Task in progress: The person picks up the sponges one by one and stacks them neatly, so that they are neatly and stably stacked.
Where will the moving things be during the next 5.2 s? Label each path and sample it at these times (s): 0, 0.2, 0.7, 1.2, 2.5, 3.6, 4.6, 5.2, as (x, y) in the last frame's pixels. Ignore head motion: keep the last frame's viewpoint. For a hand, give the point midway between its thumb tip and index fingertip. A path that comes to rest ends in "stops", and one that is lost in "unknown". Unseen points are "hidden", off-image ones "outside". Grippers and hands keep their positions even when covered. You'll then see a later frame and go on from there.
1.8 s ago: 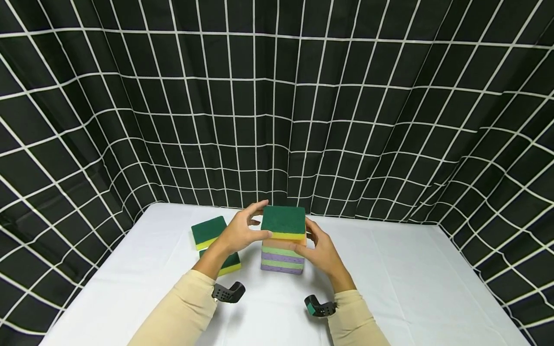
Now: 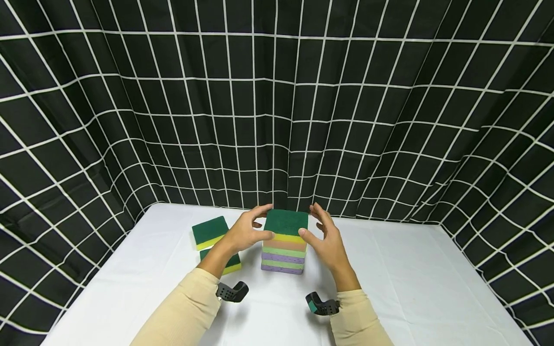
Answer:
left hand: (279, 219) (279, 219) (279, 220) (279, 220) (252, 206) (217, 219) (211, 239) (214, 247)

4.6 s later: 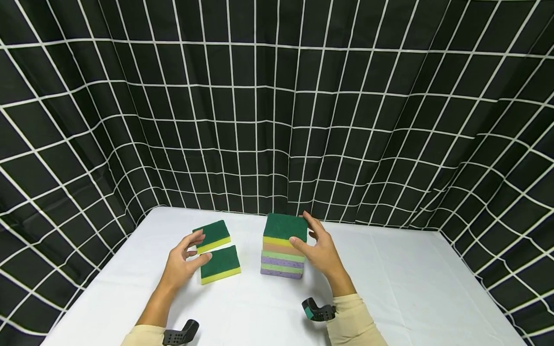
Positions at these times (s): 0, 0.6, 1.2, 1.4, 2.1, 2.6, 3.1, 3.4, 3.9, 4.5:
green and yellow sponge: (220, 264) (220, 264) (219, 264) (219, 264) (219, 263) (220, 263) (218, 257) (218, 252) (221, 242) (222, 231)
left hand: (211, 242) (214, 250) (213, 254) (212, 256) (216, 261) (215, 262) (213, 257) (212, 253) (216, 243) (216, 231)

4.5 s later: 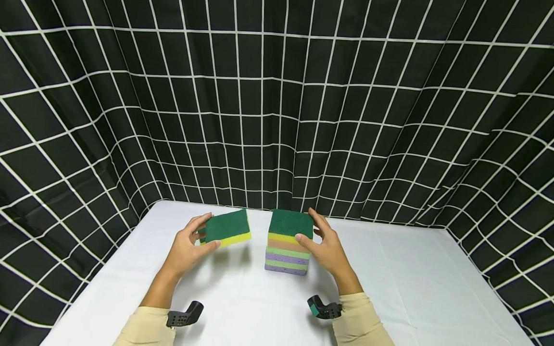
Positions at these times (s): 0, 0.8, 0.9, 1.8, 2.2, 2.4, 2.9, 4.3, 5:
green and yellow sponge: (228, 229) (239, 219) (241, 218) (259, 213) (268, 213) (271, 213) (281, 214) (292, 217) (293, 217)
left hand: (221, 228) (232, 217) (233, 216) (252, 212) (260, 210) (264, 209) (273, 209) (285, 210) (286, 212)

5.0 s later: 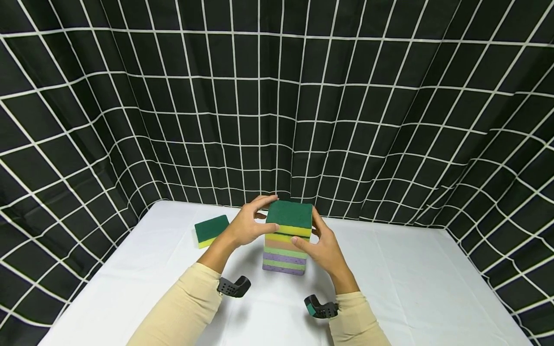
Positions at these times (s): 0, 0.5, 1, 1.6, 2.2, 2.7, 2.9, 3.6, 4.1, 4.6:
left hand: (283, 211) (283, 211) (283, 212) (283, 212) (280, 207) (266, 200) (260, 197) (229, 198) (213, 204) (211, 214)
right hand: (308, 220) (311, 216) (309, 208) stops

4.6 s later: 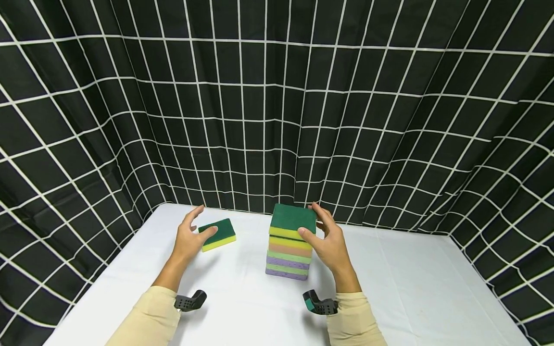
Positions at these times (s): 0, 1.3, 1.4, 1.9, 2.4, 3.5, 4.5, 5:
green and yellow sponge: (217, 235) (220, 233) (220, 233) (219, 234) (220, 235) (223, 227) (244, 212) (258, 209)
left hand: (215, 217) (213, 232) (212, 233) (211, 236) (210, 236) (211, 228) (222, 212) (235, 206)

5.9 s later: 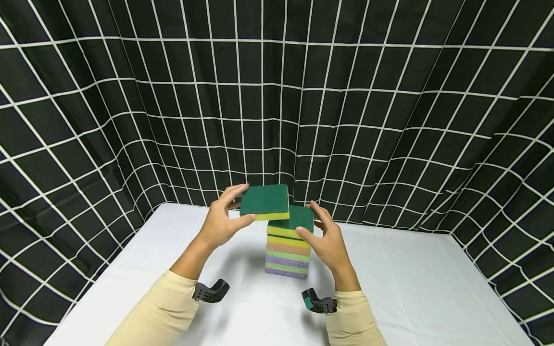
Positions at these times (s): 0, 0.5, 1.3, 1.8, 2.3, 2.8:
green and yellow sponge: (265, 203) (274, 202) (288, 207) (289, 209) stops
left hand: (256, 201) (266, 200) (280, 202) (282, 203) (283, 205) (287, 206)

